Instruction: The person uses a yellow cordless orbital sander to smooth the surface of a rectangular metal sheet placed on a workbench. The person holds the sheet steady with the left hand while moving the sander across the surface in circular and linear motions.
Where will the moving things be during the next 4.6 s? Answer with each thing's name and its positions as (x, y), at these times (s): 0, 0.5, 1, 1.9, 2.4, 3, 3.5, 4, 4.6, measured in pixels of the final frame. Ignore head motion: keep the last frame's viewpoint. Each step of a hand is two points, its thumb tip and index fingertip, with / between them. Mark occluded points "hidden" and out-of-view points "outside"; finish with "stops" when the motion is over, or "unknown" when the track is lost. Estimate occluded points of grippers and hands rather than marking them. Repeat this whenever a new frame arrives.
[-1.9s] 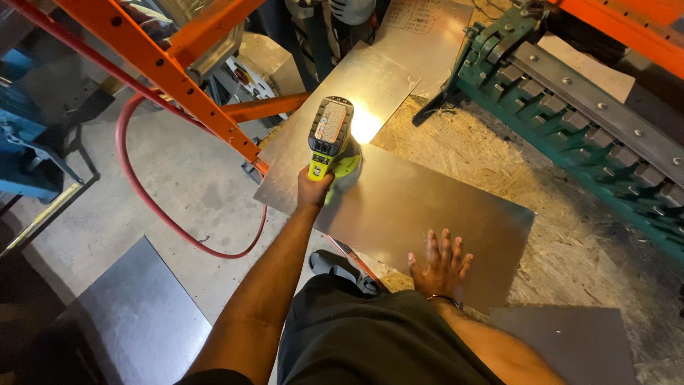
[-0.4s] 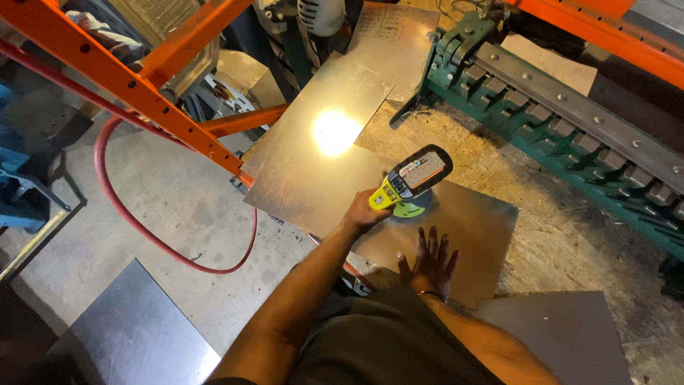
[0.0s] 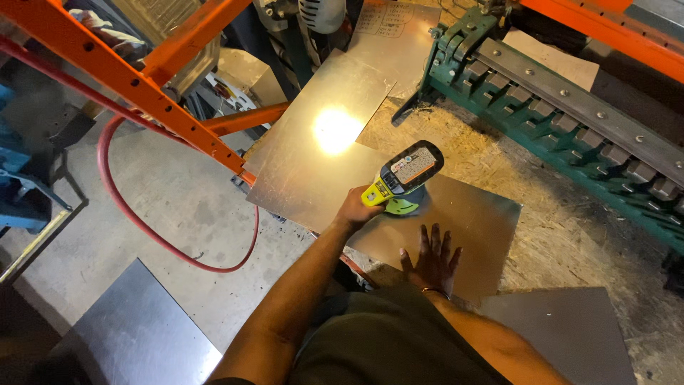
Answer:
yellow cordless orbital sander: (403, 182) (356, 175) (324, 161) (361, 216) (386, 223) (391, 220) (396, 220) (402, 212) (405, 199)
rectangular shiny metal sheet: (385, 218) (387, 215) (384, 211) (388, 213) (384, 202) (383, 206) (382, 204) (383, 205) (386, 209)
left hand: (386, 209)/(383, 198) (347, 205)/(342, 193) (324, 192)/(318, 193) (349, 254)/(345, 246) (365, 254)/(362, 245) (370, 253)/(368, 245) (375, 250)/(372, 240) (381, 242)/(379, 234) (386, 229)/(383, 221)
right hand: (402, 251)/(423, 226) (400, 252)/(422, 225) (399, 254)/(420, 227) (400, 251)/(421, 226) (400, 251)/(425, 225) (398, 257)/(421, 226) (391, 256)/(422, 230) stops

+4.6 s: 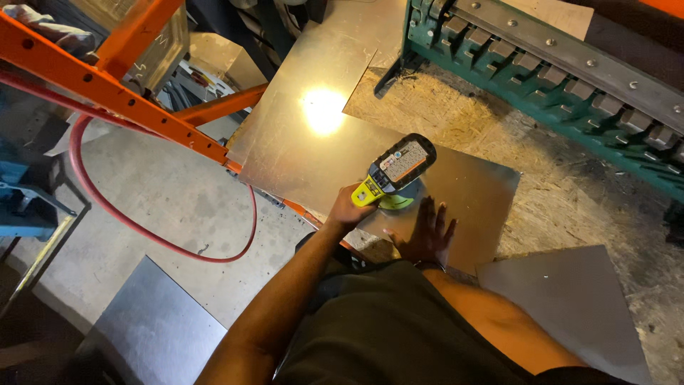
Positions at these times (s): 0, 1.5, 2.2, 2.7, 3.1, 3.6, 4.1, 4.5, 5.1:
yellow cordless orbital sander: (395, 174) (390, 167) (386, 164) (370, 164) (375, 164) (379, 165) (388, 169) (403, 160) (358, 135)
left hand: (378, 207)/(375, 199) (376, 202)/(372, 194) (374, 199)/(369, 191) (363, 199)/(358, 194) (365, 199)/(359, 193) (368, 201)/(365, 194) (376, 204)/(370, 198) (386, 196)/(382, 187) (352, 169)/(346, 164)

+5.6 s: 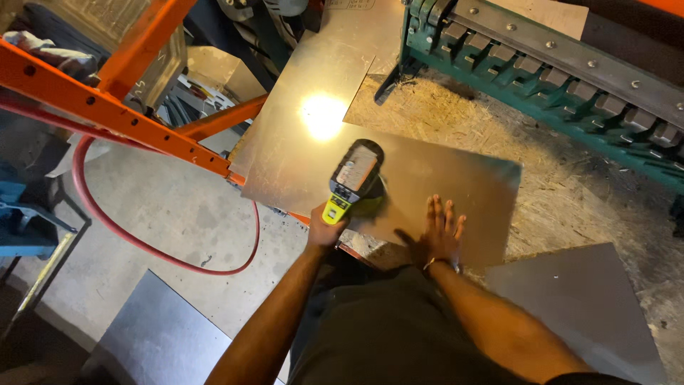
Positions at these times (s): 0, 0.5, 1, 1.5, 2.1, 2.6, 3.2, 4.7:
yellow cordless orbital sander: (356, 182) (396, 192) (462, 195) (475, 220) (491, 236) (514, 176) (484, 205) (449, 189)
rectangular shiny metal sheet: (385, 196) (370, 186) (384, 178) (374, 183) (370, 190) (369, 186) (367, 187) (365, 190)
left hand: (349, 220)/(343, 215) (381, 228)/(379, 222) (412, 225)/(401, 199) (373, 222)/(369, 192) (366, 235)/(368, 205) (368, 232)/(367, 202) stops
right hand: (399, 232)/(432, 197) (484, 215)/(492, 200) (434, 219)/(435, 223) (481, 244)/(478, 257) (492, 258)/(480, 276) (520, 186)/(509, 212) (496, 222)/(493, 240) (466, 202)/(469, 209)

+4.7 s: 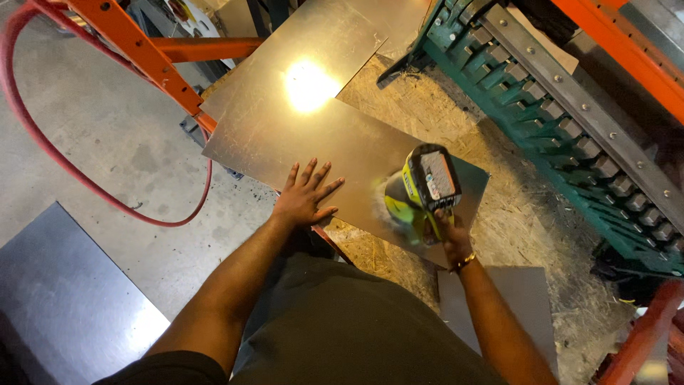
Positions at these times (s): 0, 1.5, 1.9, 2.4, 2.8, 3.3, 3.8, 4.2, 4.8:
yellow cordless orbital sander: (424, 190) (401, 152) (431, 177) (419, 215) (384, 192) (404, 149) (443, 178) (462, 206) (436, 206)
left hand: (337, 210)/(344, 180) (336, 210)/(342, 178) (336, 211)/(342, 179) (333, 211)/(341, 179) (333, 212)/(338, 174) stops
right hand: (437, 206)/(436, 213) (402, 176)/(417, 164) (431, 207)/(446, 196) (417, 244)/(432, 230) (382, 222)/(401, 203) (398, 170)/(417, 163) (432, 194)/(456, 190) (451, 228)/(465, 224) (434, 232)/(440, 222)

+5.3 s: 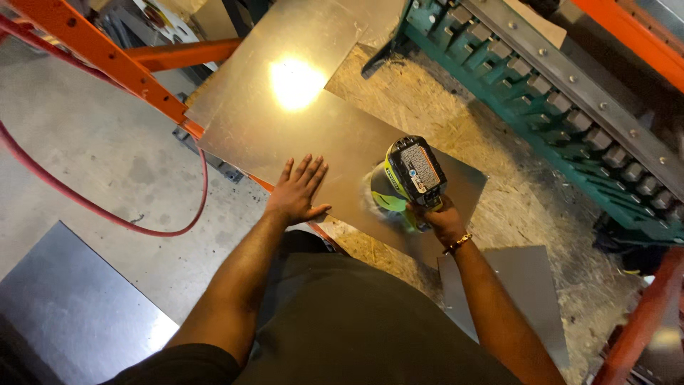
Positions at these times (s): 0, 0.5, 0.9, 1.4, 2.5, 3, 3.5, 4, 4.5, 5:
yellow cordless orbital sander: (407, 181) (413, 149) (431, 163) (427, 212) (409, 148) (446, 154) (447, 189) (404, 186) (405, 159) (453, 162)
right hand: (412, 204)/(415, 192) (407, 174)/(416, 178) (424, 183)/(433, 189) (424, 240)/(428, 234) (399, 171)/(409, 177) (433, 172)/(440, 182) (444, 213)/(448, 209) (399, 212)/(408, 201) (393, 177)/(403, 181) (443, 173)/(449, 182)

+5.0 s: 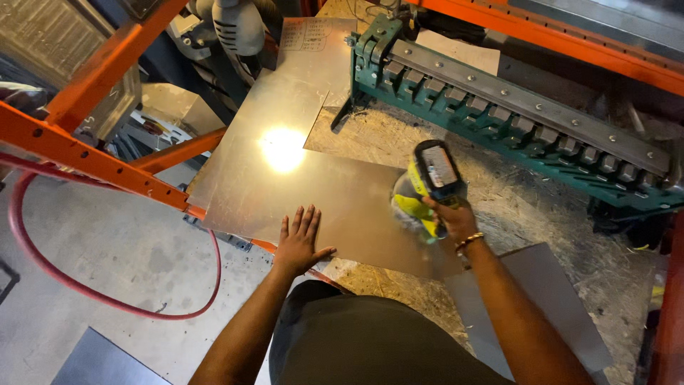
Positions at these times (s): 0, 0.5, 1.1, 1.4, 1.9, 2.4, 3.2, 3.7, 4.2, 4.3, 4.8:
yellow cordless orbital sander: (429, 186) (450, 194) (404, 215) (388, 213) (395, 185) (427, 178) (432, 227) (387, 227) (391, 193) (397, 191) (443, 190)
right hand: (422, 198)/(431, 205) (446, 209)/(454, 215) (404, 245)/(414, 246) (394, 243)/(401, 241) (390, 204)/(400, 211) (420, 193)/(429, 200) (429, 247)/(437, 247) (387, 248)/(392, 242) (388, 214)/(396, 216) (394, 209)/(403, 213) (437, 206)/(445, 211)

